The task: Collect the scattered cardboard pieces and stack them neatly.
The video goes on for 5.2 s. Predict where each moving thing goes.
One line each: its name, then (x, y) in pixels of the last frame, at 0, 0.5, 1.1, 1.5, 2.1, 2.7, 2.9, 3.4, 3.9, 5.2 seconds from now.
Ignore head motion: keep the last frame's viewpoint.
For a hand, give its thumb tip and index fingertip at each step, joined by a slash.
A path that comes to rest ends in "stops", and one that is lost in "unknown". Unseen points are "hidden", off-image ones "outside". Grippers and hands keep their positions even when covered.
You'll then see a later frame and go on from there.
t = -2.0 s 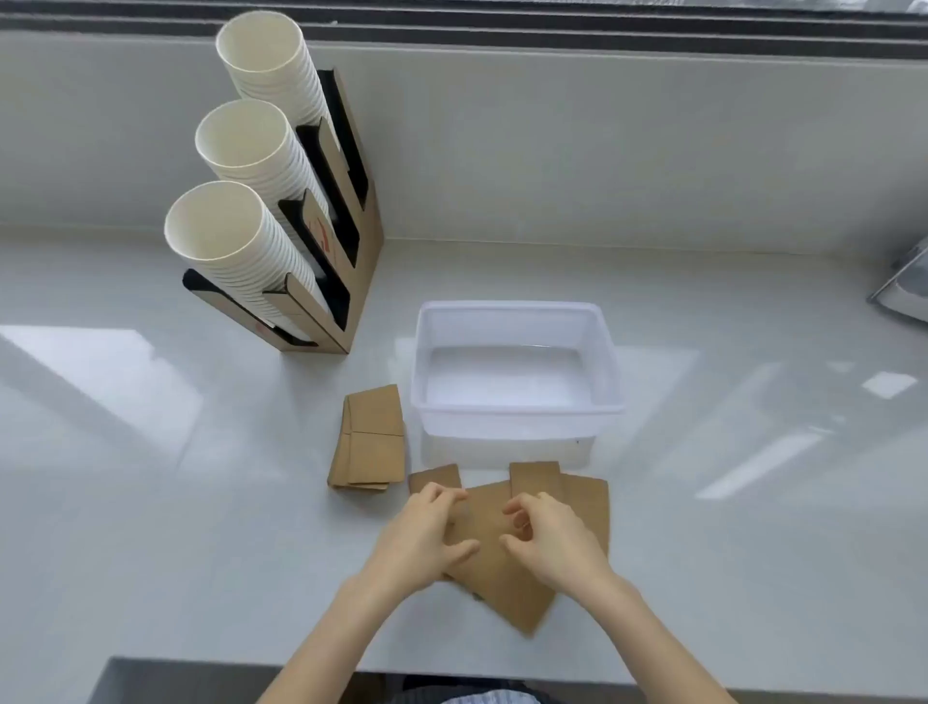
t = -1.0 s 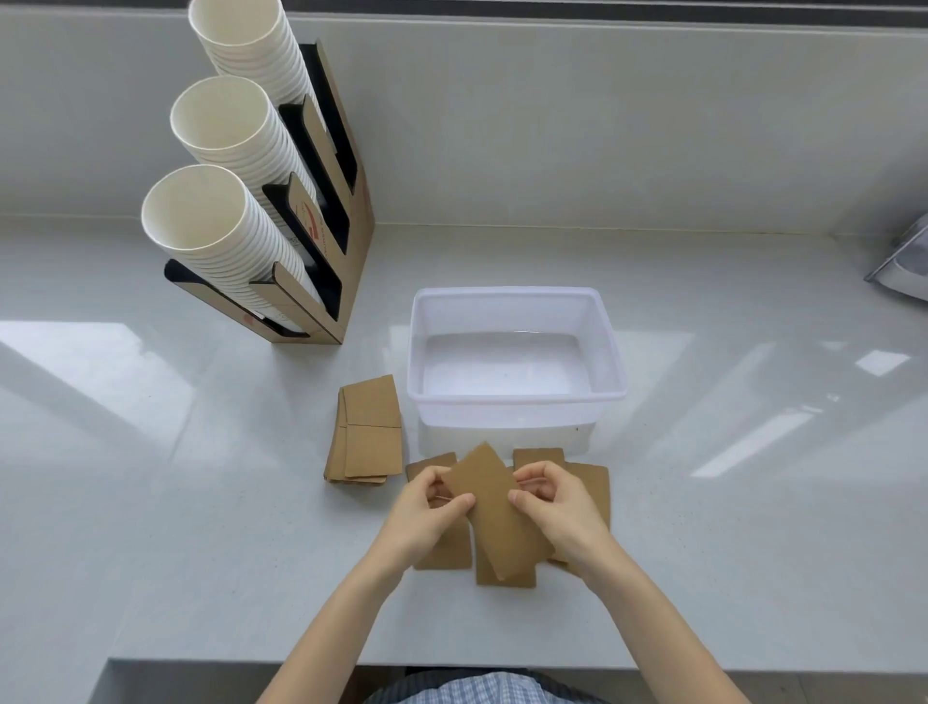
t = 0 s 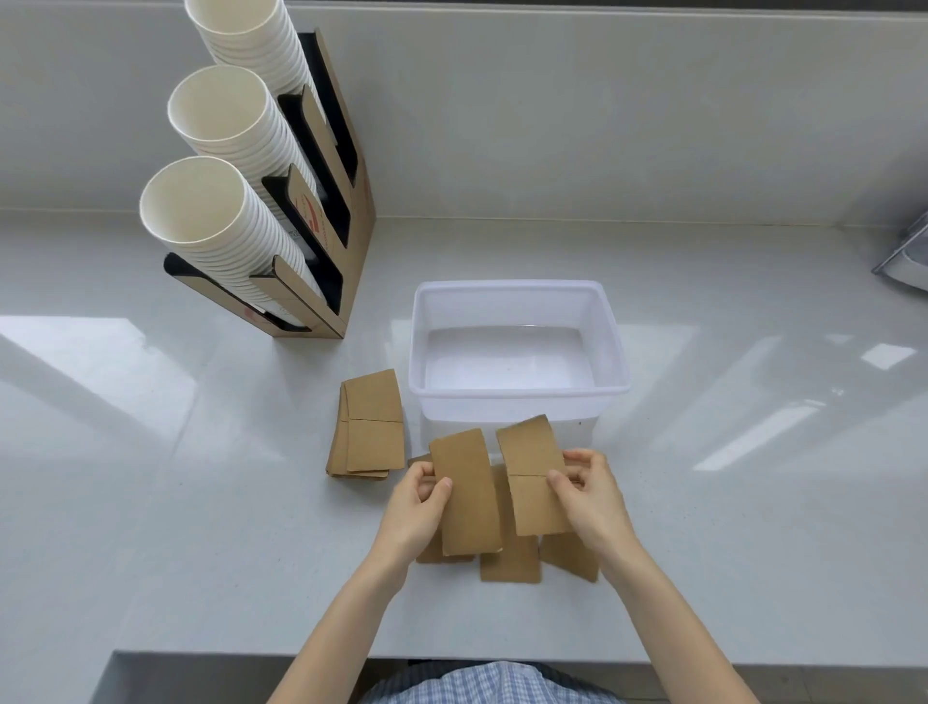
brown cardboard sleeve with seam: (534, 476) (490, 492) (475, 492) (474, 490) hidden hidden hidden hidden hidden hidden
brown cardboard sleeve: (571, 549) (571, 549) (566, 504) (547, 472) (481, 492) (456, 488) (452, 490) hidden hidden hidden
brown cardboard sleeve: (510, 543) (510, 543) (510, 543) (510, 543) (510, 543) (508, 509) (513, 497) (481, 496) (449, 503) (349, 508)
brown cardboard sleeve with seam: (435, 546) (435, 546) (435, 546) (435, 546) (435, 546) hidden hidden hidden hidden (461, 472)
left hand: (450, 470)/(458, 470) (471, 473)/(478, 467) (464, 475)/(465, 462) (462, 472)/(465, 459) (463, 477)/(464, 459) (439, 474)/(440, 455) (436, 476)/(438, 456) (444, 474)/(453, 459) (440, 474)/(448, 467) (372, 472)/(370, 454)
right hand: (551, 465)/(559, 452) (501, 488)/(510, 476) (551, 504)/(600, 489) (555, 456)/(560, 442) (491, 473)/(502, 465) (499, 500)/(526, 484) (530, 476)/(536, 459) (498, 471)/(502, 457) (480, 461)/(483, 460) (489, 459)/(484, 459)

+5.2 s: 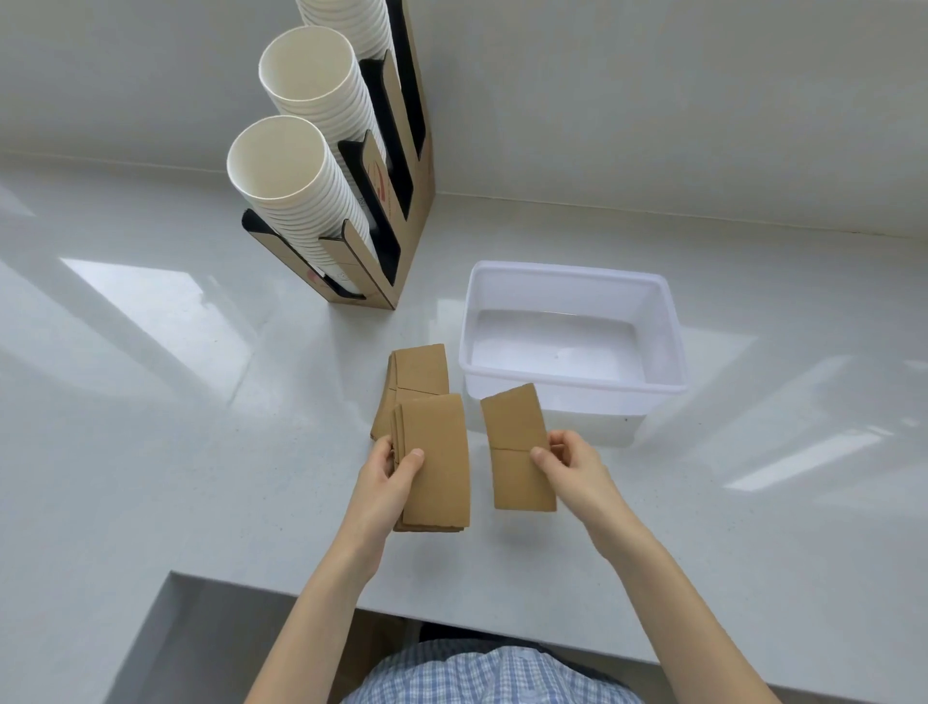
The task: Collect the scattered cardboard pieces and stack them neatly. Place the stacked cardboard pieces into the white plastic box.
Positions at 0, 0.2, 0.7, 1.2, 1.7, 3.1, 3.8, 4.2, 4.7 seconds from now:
brown cardboard sleeve: (435, 460) (456, 463) hidden hidden hidden hidden hidden hidden hidden
brown cardboard sleeve with seam: (519, 449) (532, 436) (500, 464) (502, 440) (518, 444) (496, 431) (419, 379) (415, 385) hidden
left hand: (420, 440)/(418, 423) (441, 443)/(443, 428) (489, 451)/(488, 436) (494, 435)/(486, 411) (470, 429)/(468, 413) (454, 404)/(457, 392) (409, 334)/(408, 319) (407, 342)/(397, 325) (407, 346)/(400, 356)
right hand: (534, 443)/(529, 443) (547, 434)/(538, 432) (517, 459)/(522, 453) (515, 474)/(512, 462) (549, 462)/(554, 437) (521, 445)/(522, 426) (439, 397)/(449, 401) (431, 401)/(446, 397) (428, 402)/(426, 375)

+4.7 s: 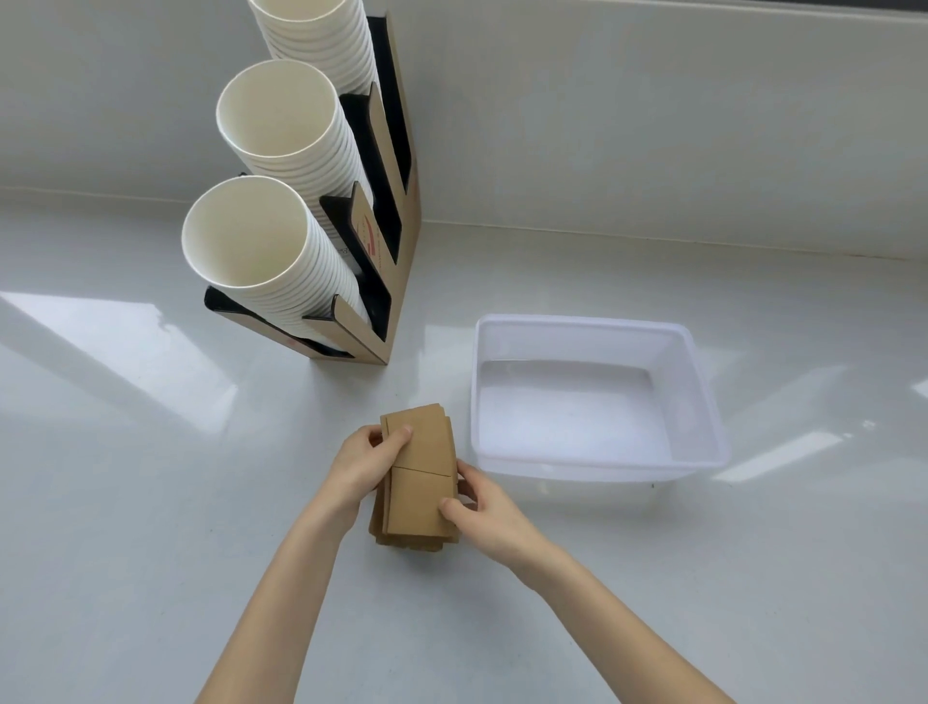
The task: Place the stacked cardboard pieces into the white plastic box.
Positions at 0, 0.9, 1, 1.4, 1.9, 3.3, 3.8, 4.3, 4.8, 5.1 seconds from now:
stack of cardboard sleeves: (418, 476) (407, 518) (400, 524) (405, 556) (523, 560) (587, 545) (581, 556) (602, 532) (600, 483) (593, 475)
left hand: (409, 421)/(398, 425) (381, 468)/(352, 464) (370, 480)/(343, 480) (355, 525)/(374, 535) (479, 575)/(456, 501) (553, 591)/(545, 499) (542, 598)/(533, 499) (582, 557)/(534, 444) (572, 488)/(538, 381) (570, 477)/(540, 364)
right hand: (440, 495)/(433, 455) (445, 527)/(443, 479) (443, 524)/(446, 487) (442, 526)/(437, 521) (556, 536)/(565, 467) (604, 574)/(631, 490) (609, 601)/(610, 506) (627, 570)/(615, 480) (613, 463)/(617, 370) (569, 475)/(555, 377)

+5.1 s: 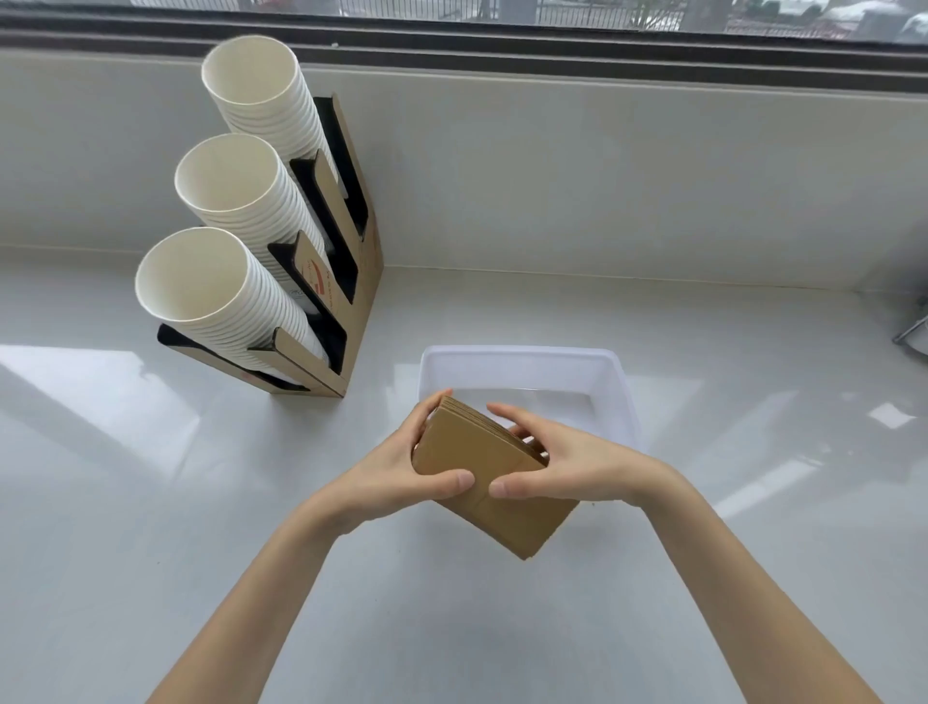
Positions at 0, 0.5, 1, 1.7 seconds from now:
stack of cardboard sleeves: (493, 476) (499, 388) (451, 421) (443, 426)
left hand: (473, 479)/(460, 383) (425, 372)/(417, 349) (417, 400)/(414, 384) (413, 401)/(409, 384)
right hand: (481, 481)/(478, 396) (491, 384)/(490, 379) (439, 411)/(453, 415) (444, 399)/(455, 408)

